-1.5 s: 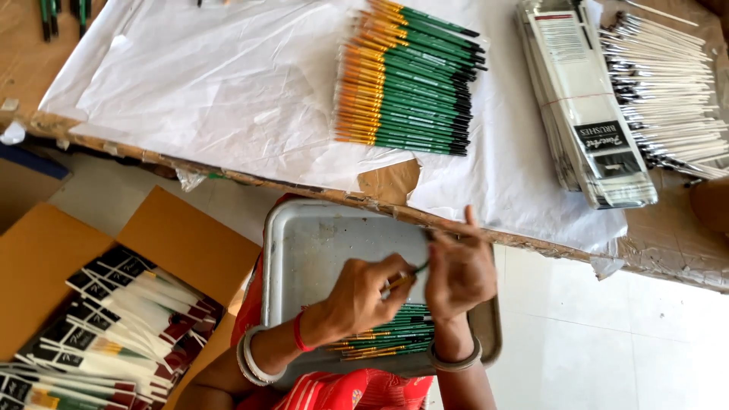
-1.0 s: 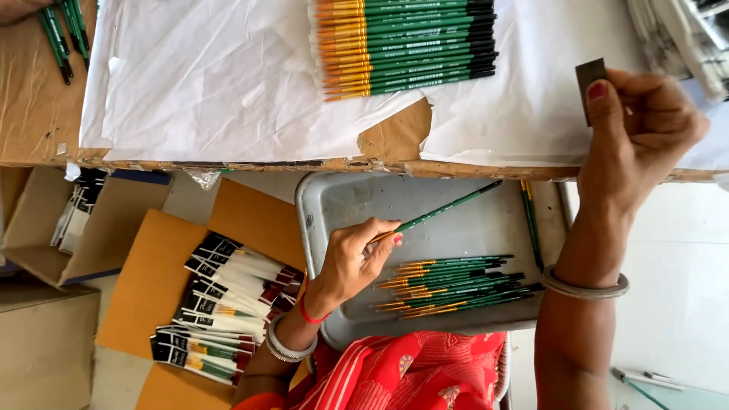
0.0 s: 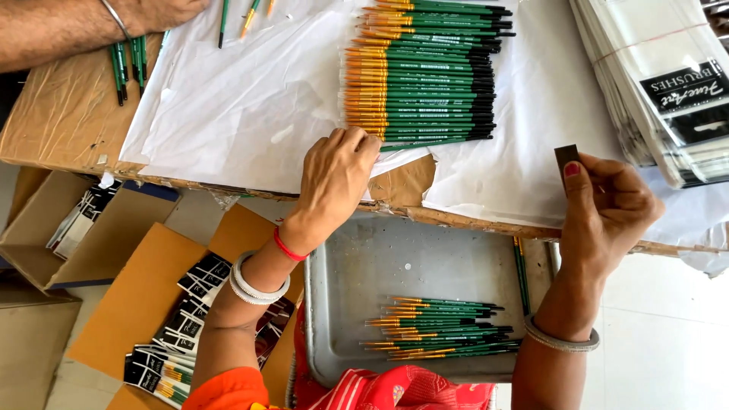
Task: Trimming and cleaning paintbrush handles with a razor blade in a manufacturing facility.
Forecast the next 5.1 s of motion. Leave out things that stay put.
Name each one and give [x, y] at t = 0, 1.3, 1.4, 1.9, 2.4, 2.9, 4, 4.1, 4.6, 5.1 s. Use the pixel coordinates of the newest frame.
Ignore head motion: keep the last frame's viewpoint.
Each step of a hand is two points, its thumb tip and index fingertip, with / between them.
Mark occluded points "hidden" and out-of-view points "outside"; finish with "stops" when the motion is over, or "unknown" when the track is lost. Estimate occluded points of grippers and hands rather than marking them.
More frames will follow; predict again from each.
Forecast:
razor blade: [567, 165] [562, 190] [562, 188] [410, 242] [406, 242] [405, 243] [418, 235] [417, 234] [443, 228] [586, 159]
green paintbrush: [427, 143] [426, 238] [424, 238] [410, 241] [404, 242] [401, 246] [405, 243] [404, 242] [405, 249] [413, 304]
left hand: [370, 153]/[372, 142] [395, 268]/[394, 263] [395, 270]/[394, 265] [393, 272]/[385, 276] [391, 273]/[382, 275] [391, 275]/[380, 278] [390, 276]/[380, 278] [390, 276]/[380, 278] [391, 280]/[380, 283] [384, 322]/[378, 315]
right hand: [572, 167]/[575, 165] [567, 185]/[572, 182] [566, 184]/[571, 181] [418, 243]/[416, 239] [415, 245]/[413, 242] [414, 247]/[413, 242] [423, 237]/[425, 236] [423, 236]/[425, 236] [436, 234]/[440, 232] [593, 157]/[601, 151]

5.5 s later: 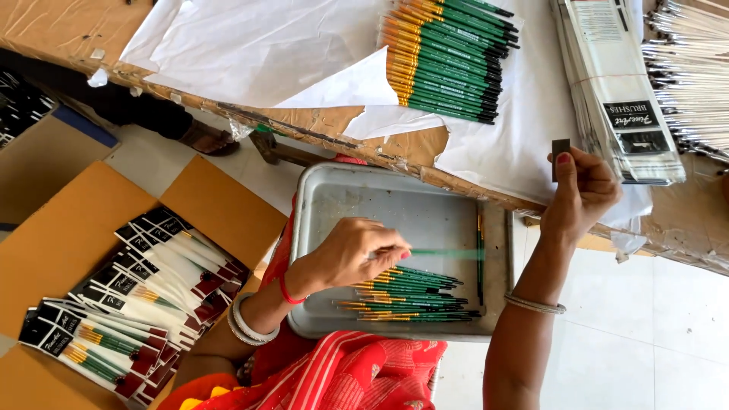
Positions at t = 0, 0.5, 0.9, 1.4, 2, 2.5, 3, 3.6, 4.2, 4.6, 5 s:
razor blade: [560, 157] [557, 155] [556, 151] [560, 156] [561, 155] [427, 185] [424, 189] [423, 188] [422, 186] [423, 186] [459, 178]
green paintbrush: [431, 253] [446, 213] stops
green paintbrush: hidden [441, 106] [448, 91] [446, 175] [437, 182] [432, 182] [434, 182] [432, 184] [432, 184] [433, 185] [438, 194]
left hand: [404, 246]/[399, 242] [390, 93]/[391, 93] [396, 94]/[392, 98] [406, 195]/[406, 193] [406, 201]/[401, 203] [404, 205]/[398, 212] [403, 206]/[396, 214] [402, 208]/[395, 213] [403, 209]/[396, 213] [403, 209]/[396, 211] [407, 219]/[399, 220]
right hand: [564, 155]/[568, 153] [561, 153]/[567, 149] [559, 150]/[565, 148] [564, 154]/[569, 152] [562, 153]/[567, 151] [434, 188]/[435, 185] [431, 190]/[433, 190] [429, 188]/[432, 190] [427, 187]/[430, 187] [428, 186]/[431, 185] [462, 181]/[464, 178]

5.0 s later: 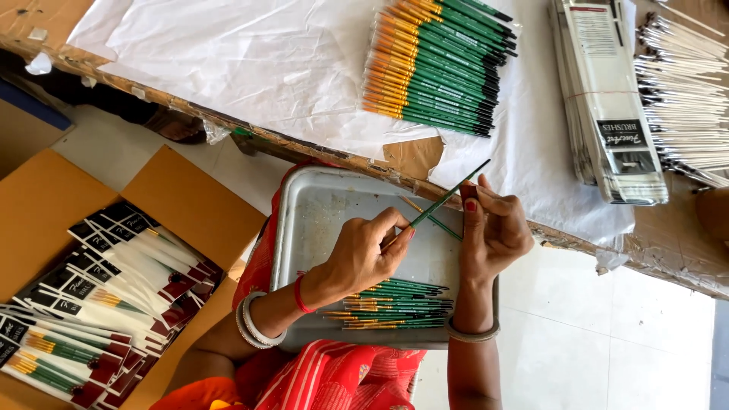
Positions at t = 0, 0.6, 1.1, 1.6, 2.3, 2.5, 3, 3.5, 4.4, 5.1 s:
razor blade: [468, 195] [548, 150] [546, 149] [545, 148] [558, 146] [559, 147] [437, 174] [427, 178] [428, 176] [484, 169]
green paintbrush: hidden hidden hidden [449, 110] [452, 180] [451, 182] [441, 179] [437, 176] [436, 179] [437, 190]
left hand: [410, 234]/[401, 234] [402, 249]/[395, 252] [420, 174]/[420, 165] [399, 97]/[399, 101] [401, 201]/[401, 196] [402, 202]/[399, 198] [411, 203]/[403, 204] [409, 200]/[399, 202] [411, 204]/[401, 206] [410, 216]/[399, 216]
right hand: [471, 197]/[474, 194] [552, 148]/[555, 147] [551, 148]/[555, 144] [549, 147]/[555, 143] [562, 145]/[566, 147] [563, 145]/[566, 145] [447, 179]/[448, 174] [434, 183]/[438, 177] [434, 180]/[437, 174] [478, 175]/[481, 173]

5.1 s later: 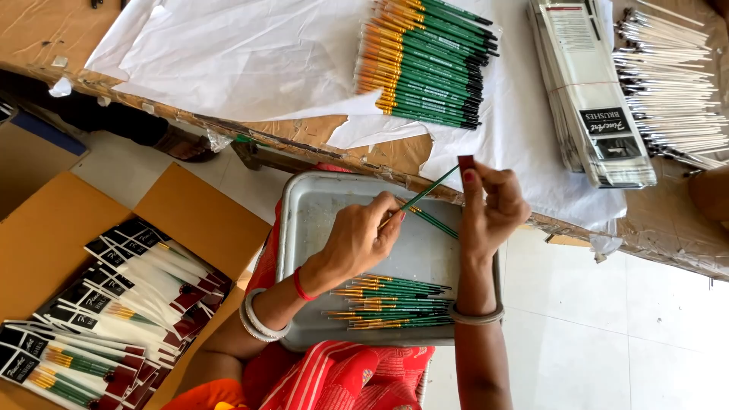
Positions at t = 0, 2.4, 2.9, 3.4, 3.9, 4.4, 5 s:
razor blade: [466, 167] [522, 144] [523, 140] [524, 144] [524, 142] [520, 141] [514, 136]
green paintbrush: hidden [415, 109] [415, 109] [428, 112] [431, 121] [441, 139] outside
left hand: [402, 216]/[392, 217] [386, 403]/[391, 409] [411, 266]/[421, 272] [383, 105]/[393, 91] [386, 111]/[390, 105] [396, 131]/[399, 124] outside
right hand: [461, 173]/[464, 171] [526, 145]/[530, 142] [530, 139]/[533, 139] [527, 148]/[532, 147] [528, 144]/[531, 144] [523, 148]/[527, 143] [518, 142]/[523, 137]

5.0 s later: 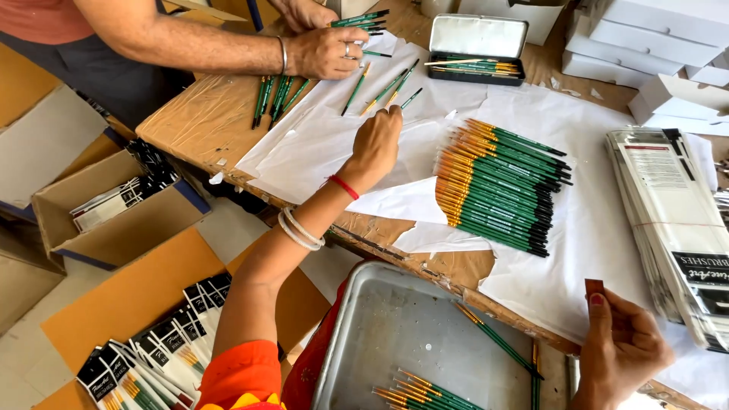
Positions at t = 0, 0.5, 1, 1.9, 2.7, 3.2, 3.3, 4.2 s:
razor blade: [595, 293] [594, 306] [596, 302] [502, 319] [477, 314] [495, 304] [496, 305] [522, 310]
green paintbrush: hidden [493, 250] [488, 250] [481, 315] [482, 319] [478, 323] [478, 323] [485, 334]
left hand: [390, 136]/[395, 118] [460, 212]/[458, 217] [441, 236]/[444, 234] [453, 339]/[447, 334] [459, 345]/[451, 337] [459, 347]/[449, 342] [458, 346]/[449, 342] [455, 360]/[448, 355]
right hand: [600, 300]/[606, 296] [599, 308]/[604, 308] [600, 305]/[604, 306] [511, 327]/[513, 322] [482, 320]/[483, 313] [499, 311]/[502, 305] [500, 313]/[502, 306] [521, 317]/[521, 313]

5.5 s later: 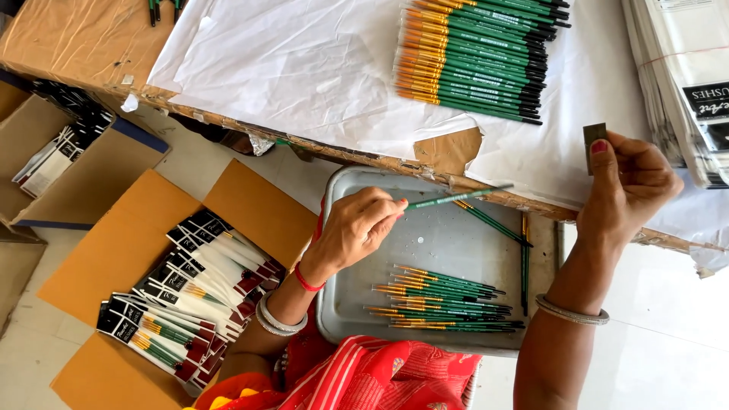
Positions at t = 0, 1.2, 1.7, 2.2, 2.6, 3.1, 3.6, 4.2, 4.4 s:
razor blade: [595, 145] [587, 138] [589, 144] [592, 139] [591, 136] [588, 125] [589, 126] [582, 138] [578, 140]
green paintbrush: [470, 108] [471, 117] [466, 181] [466, 177] [466, 175] [335, 47] [287, 10] outside [274, 3]
left hand: [401, 213]/[400, 205] [414, 115]/[415, 110] [404, 198]/[415, 184] [403, 197]/[412, 183] [401, 194]/[410, 183] [295, 113]/[291, 95] [250, 83]/[240, 60] [241, 67]/[230, 44] [259, 46]/[255, 29]
right hand: [597, 141]/[604, 140] [592, 139]/[599, 130] [594, 141]/[601, 139] [597, 136]/[603, 132] [596, 137]/[603, 132] [593, 132]/[600, 123] [598, 132]/[598, 130] [590, 145]/[594, 141] [588, 147]/[590, 143]

